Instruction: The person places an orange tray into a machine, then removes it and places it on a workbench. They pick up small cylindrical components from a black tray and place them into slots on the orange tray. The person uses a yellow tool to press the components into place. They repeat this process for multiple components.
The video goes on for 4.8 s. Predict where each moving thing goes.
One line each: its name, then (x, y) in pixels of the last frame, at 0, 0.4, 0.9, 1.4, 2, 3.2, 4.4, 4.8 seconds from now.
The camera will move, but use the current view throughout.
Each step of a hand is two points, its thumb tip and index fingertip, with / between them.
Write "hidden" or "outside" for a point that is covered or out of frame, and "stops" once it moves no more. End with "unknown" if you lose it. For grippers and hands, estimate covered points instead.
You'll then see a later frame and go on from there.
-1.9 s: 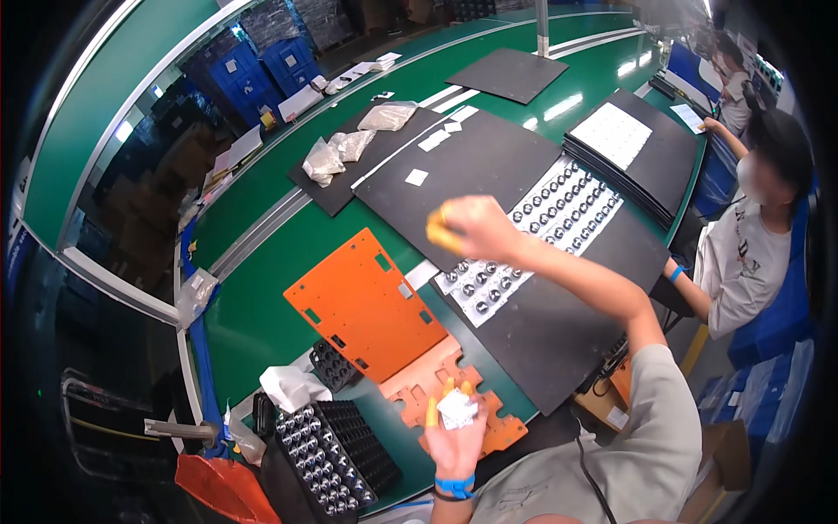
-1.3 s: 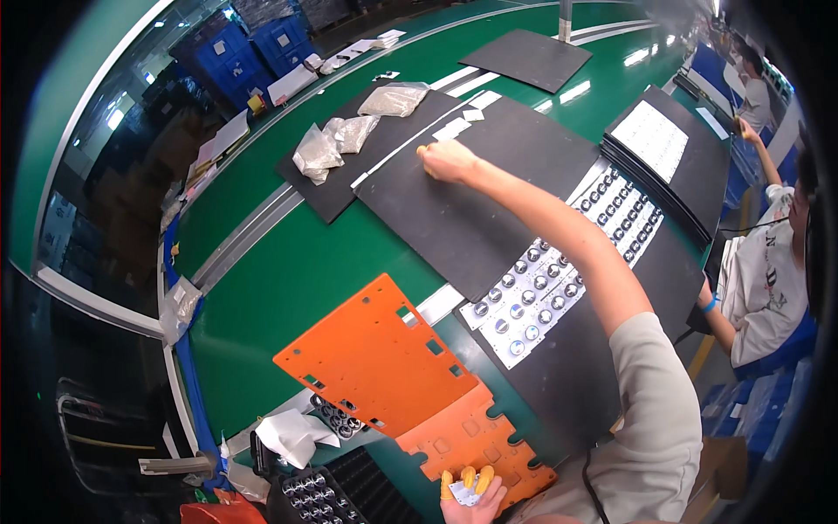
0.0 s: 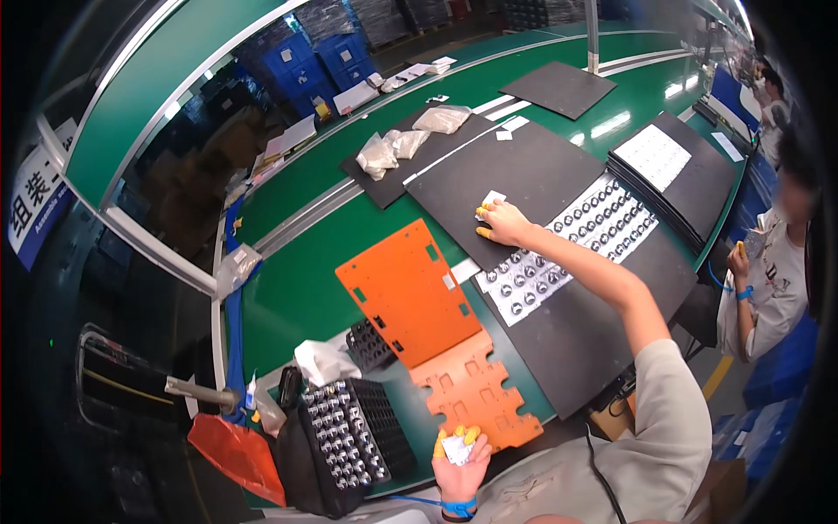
stack of small white boards: (457, 449) (463, 464) (453, 475) (460, 471) (480, 445) (443, 460) stops
few small white boards: (482, 215) (480, 231) hidden hidden (479, 452) hidden hidden hidden
black cylindrical component: hidden hidden hidden hidden hidden (343, 377) (461, 460) (464, 454)
left hand: (440, 431)/(456, 435) (447, 443)/(463, 449) (435, 455)/(455, 460) (442, 452)/(461, 457) (457, 429)/(483, 421) (436, 468)/(441, 432) (428, 451)/(446, 431) (439, 445)/(451, 425)
right hand: (484, 228)/(484, 216) (481, 229)/(481, 219) (474, 225)/(484, 208) (480, 218)/(487, 209) (475, 411)/(463, 382) (353, 380)/(365, 366) (476, 466)/(462, 450) (481, 456)/(470, 445)

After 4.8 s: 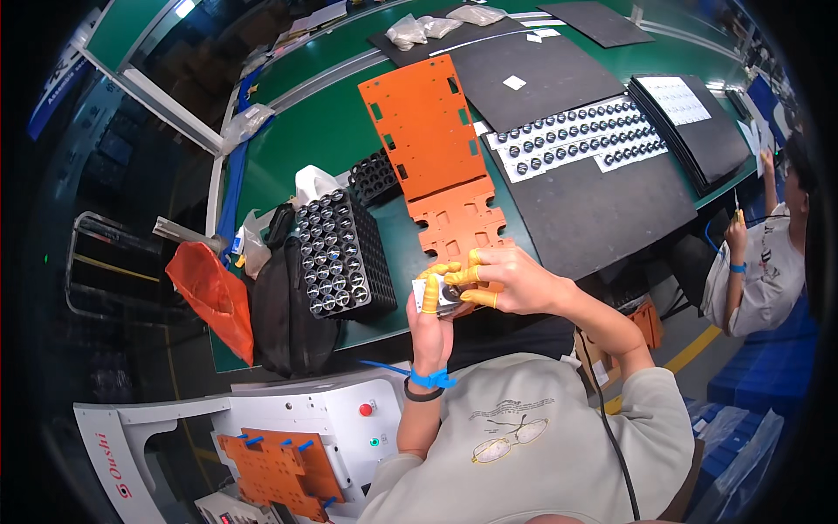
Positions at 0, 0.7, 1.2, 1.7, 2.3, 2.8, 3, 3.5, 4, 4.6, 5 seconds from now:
stack of small white boards: (433, 297) (434, 296) (439, 300) (438, 294) (458, 280) (455, 279) (454, 279) (438, 301) (440, 299) (458, 284) (466, 297)
small white square board: hidden hidden hidden hidden (484, 222) (485, 204) stops
black cylindrical component: (452, 292) (460, 289) (465, 289) (463, 290) (484, 225) hidden hidden hidden hidden hidden hidden
black cylindrical component: hidden hidden hidden hidden hidden hidden hidden hidden (339, 189) (484, 284) (495, 282)
left hand: (427, 279)/(442, 264) (440, 279)/(443, 264) (444, 283)/(448, 268) (442, 278)/(445, 265) (454, 266)/(460, 251) (449, 267)/(459, 255) (445, 266)/(458, 256) (434, 301)/(439, 281) (427, 293)/(444, 277) (450, 287)/(459, 252) (507, 302)/(478, 259)
right hand: (469, 299)/(460, 282) (472, 293)/(472, 281) (475, 296)/(463, 281) (475, 302)/(469, 279) (496, 226)/(501, 214) (492, 204)/(508, 213) (494, 202)/(508, 200) (351, 229)/(350, 210) (344, 191)/(343, 180) (491, 295)/(486, 269) (502, 294)/(500, 270)

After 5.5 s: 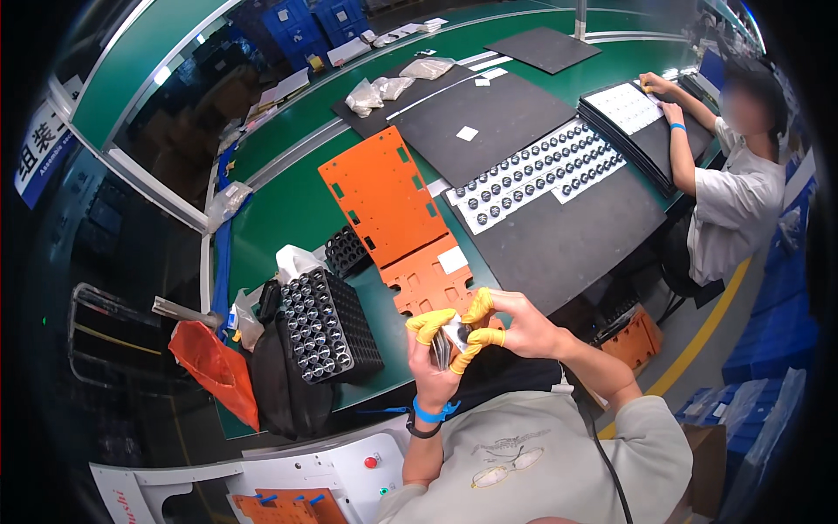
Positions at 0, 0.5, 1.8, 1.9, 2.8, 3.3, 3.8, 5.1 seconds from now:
stack of small white boards: (443, 348) (442, 341) (415, 335) (406, 337) (408, 338) (422, 340) hidden (446, 347)
small white square board: (454, 333) (455, 327) (492, 276) (486, 274) (471, 287) stops
black cylindrical component: hidden hidden hidden hidden hidden hidden (349, 361) (458, 329)
left hand: (483, 343)/(451, 315) (478, 336)/(452, 311) (423, 322)/(422, 318) (412, 327)/(409, 321) (418, 327)/(406, 321) (428, 337)/(417, 320) (402, 367)/(414, 350) (436, 333)/(454, 318)
right hand: (472, 340)/(470, 321) (479, 335)/(473, 316) (499, 272)/(509, 277) (494, 270)/(507, 282) (475, 284)/(498, 292) (475, 281)/(496, 283) (351, 374)/(360, 355) (467, 338)/(464, 322)

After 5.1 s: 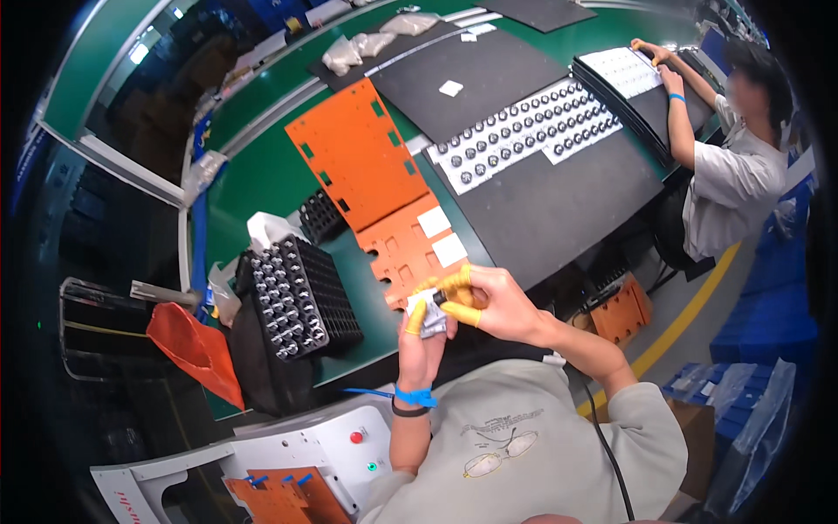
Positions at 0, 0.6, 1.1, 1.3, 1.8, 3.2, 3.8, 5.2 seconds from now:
stack of small white boards: (428, 316) (421, 306) (423, 330) (427, 328) (424, 323) (406, 313) (402, 313) (385, 308)
small white square board: hidden hidden (440, 310) (444, 308) (440, 306) (477, 276) (468, 277) (465, 277)
left hand: (417, 301)/(436, 284) (427, 305)/(419, 270) (464, 324)/(435, 289) (465, 321)/(439, 289) (462, 317)/(436, 285) (410, 302)/(419, 288) (403, 304)/(412, 292) (366, 323)/(386, 296)
right hand: (450, 307)/(447, 290) (454, 304)/(441, 280) (460, 314)/(453, 292) (467, 311)/(469, 292) (461, 314)/(461, 292) (482, 273)/(496, 278) (471, 279)/(495, 284) (313, 341)/(305, 320)

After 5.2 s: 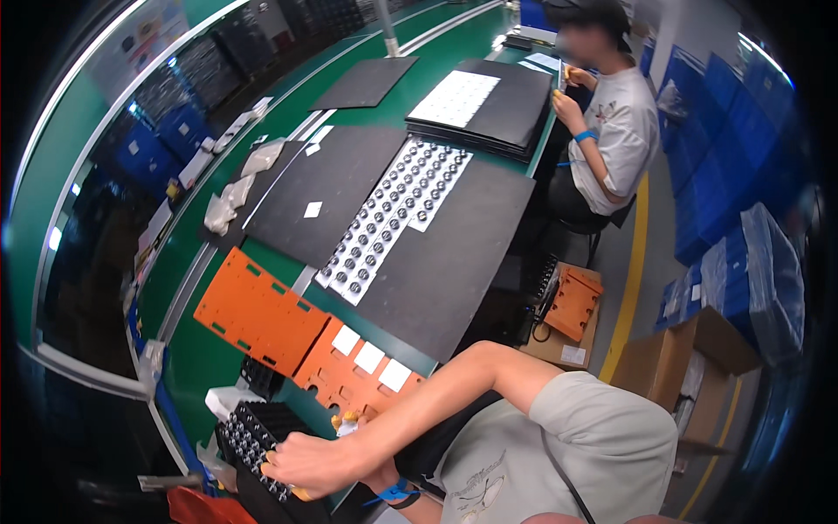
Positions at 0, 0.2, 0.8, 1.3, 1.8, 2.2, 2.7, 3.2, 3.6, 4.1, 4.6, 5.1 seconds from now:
stack of small white boards: (347, 427) (351, 427) (370, 424) (376, 433) (377, 428) (384, 404) (380, 418) (356, 442) (362, 448) (371, 456) (380, 463) (362, 446)
small white square board: hidden hidden (372, 413) (378, 420) (379, 414) (385, 397) (392, 380) (357, 421) (366, 419) (362, 421) (357, 423) (352, 426)
black cylindrical component: hidden (314, 480) (383, 395) (382, 406) (389, 406) hidden hidden hidden hidden hidden hidden hidden
black cylindrical component: hidden hidden hidden hidden hidden hidden hidden hidden hidden hidden (278, 461) (365, 445)
left hand: (338, 446)/(342, 417) (348, 434)/(345, 409) (379, 427)/(353, 400) (385, 427)/(363, 405) (394, 413)/(370, 401) (393, 384)/(365, 375) (398, 396)/(378, 387) (358, 423)/(355, 432) (364, 426)/(361, 432) (372, 434)/(356, 435) (375, 472)/(362, 443) (351, 451)/(343, 422)
right hand: (300, 479)/(284, 465) (328, 476)/(317, 462) (397, 399)/(373, 386) (398, 409)/(376, 395) (410, 409)/(391, 396) (400, 390)/(380, 374) (392, 390)/(386, 380) (397, 400)/(374, 382) (399, 396)/(375, 368) (303, 463)/(275, 444) (285, 466)/(279, 448) (376, 444)/(363, 437)

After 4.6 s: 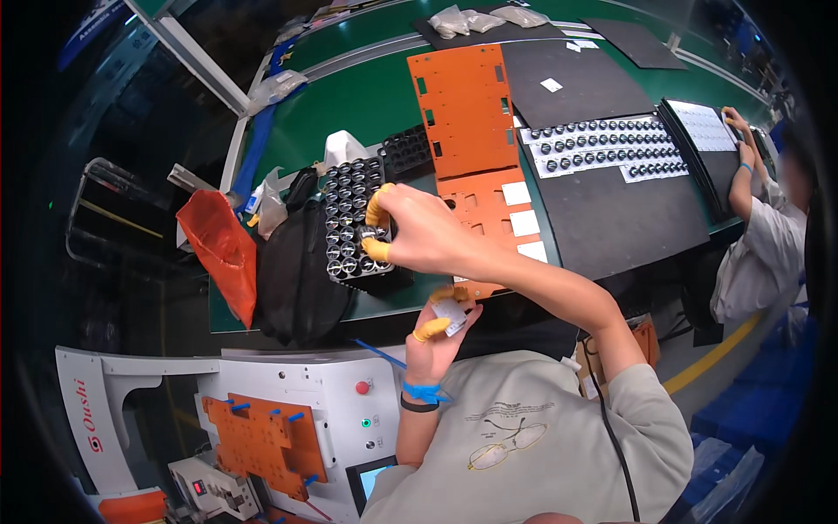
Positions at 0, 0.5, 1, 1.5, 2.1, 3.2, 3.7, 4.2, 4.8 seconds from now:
stack of small white boards: (449, 316) (453, 288) (463, 290) (475, 305) (484, 310) (464, 282) hidden hidden (465, 268)
small white square board: hidden hidden hidden (475, 292) (485, 298) (497, 269) (454, 237) (456, 236) hidden
black cylindrical component: (371, 234) (472, 287) (483, 285) (481, 288) (490, 294) hidden hidden hidden hidden
left hand: (439, 319)/(450, 285) (441, 283)/(455, 253) (443, 271)/(471, 256) (452, 275)/(486, 278) (470, 282)/(495, 284) (494, 267)/(481, 256) (443, 241)/(434, 242) (449, 242)/(438, 249) (459, 279)/(446, 271)
right hand: (373, 244)/(384, 224) (483, 295)/(478, 279) (493, 292)/(484, 278) (494, 295)/(482, 276) (504, 301)/(493, 282) (507, 287)/(502, 253) (514, 288)/(509, 254) (506, 284)/(500, 253) (385, 223)/(388, 205)

